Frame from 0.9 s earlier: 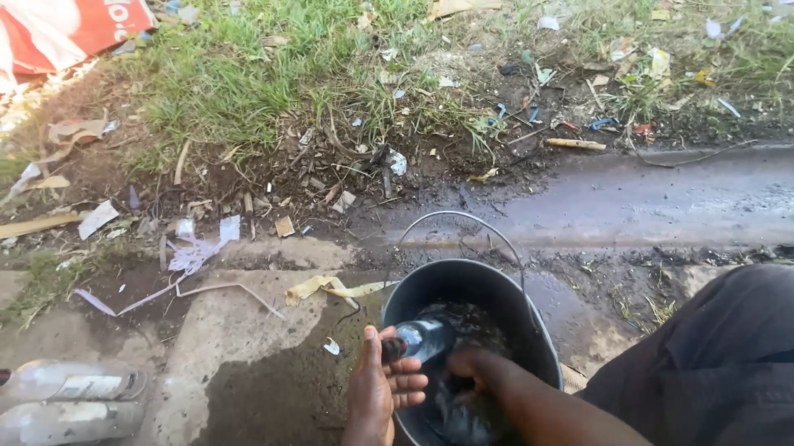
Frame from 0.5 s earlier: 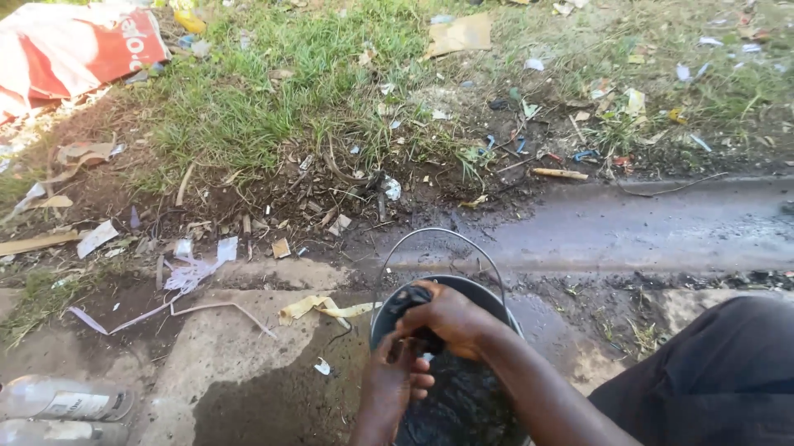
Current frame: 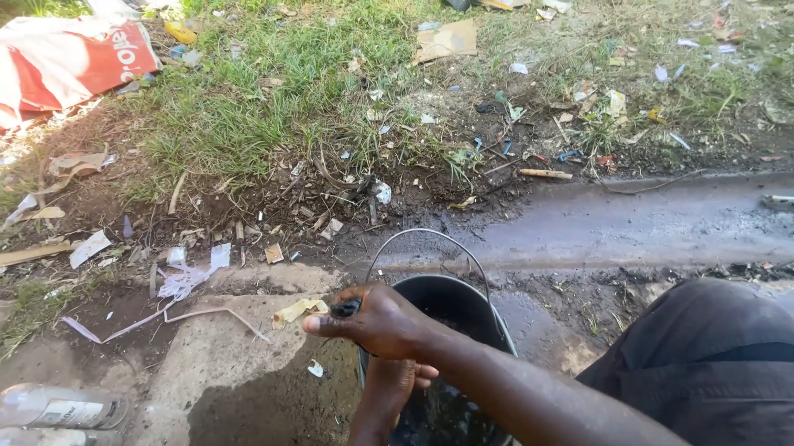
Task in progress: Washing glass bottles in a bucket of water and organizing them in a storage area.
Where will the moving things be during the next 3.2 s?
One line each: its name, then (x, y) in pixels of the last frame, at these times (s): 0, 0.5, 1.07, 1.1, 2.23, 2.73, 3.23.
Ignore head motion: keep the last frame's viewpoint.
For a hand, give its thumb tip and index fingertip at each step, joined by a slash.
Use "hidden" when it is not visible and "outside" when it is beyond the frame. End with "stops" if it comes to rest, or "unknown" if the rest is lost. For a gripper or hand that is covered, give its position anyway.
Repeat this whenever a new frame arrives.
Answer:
clear glass bottle with black cap: (411, 341) (415, 337) (398, 336) (397, 336) outside outside outside
black scrubbing cloth: (346, 307) (414, 303) (393, 307) (389, 304) outside outside outside
left hand: (408, 335)/(427, 337) (423, 338)/(412, 319) (389, 320)/(374, 289) (383, 318)/(362, 284) (376, 350)/(370, 330) (375, 337)/(369, 318) (361, 342)/(356, 315)
right hand: (305, 322)/(337, 334) (410, 316)/(393, 297) (377, 335)/(377, 310) (375, 327)/(375, 301) outside outside outside

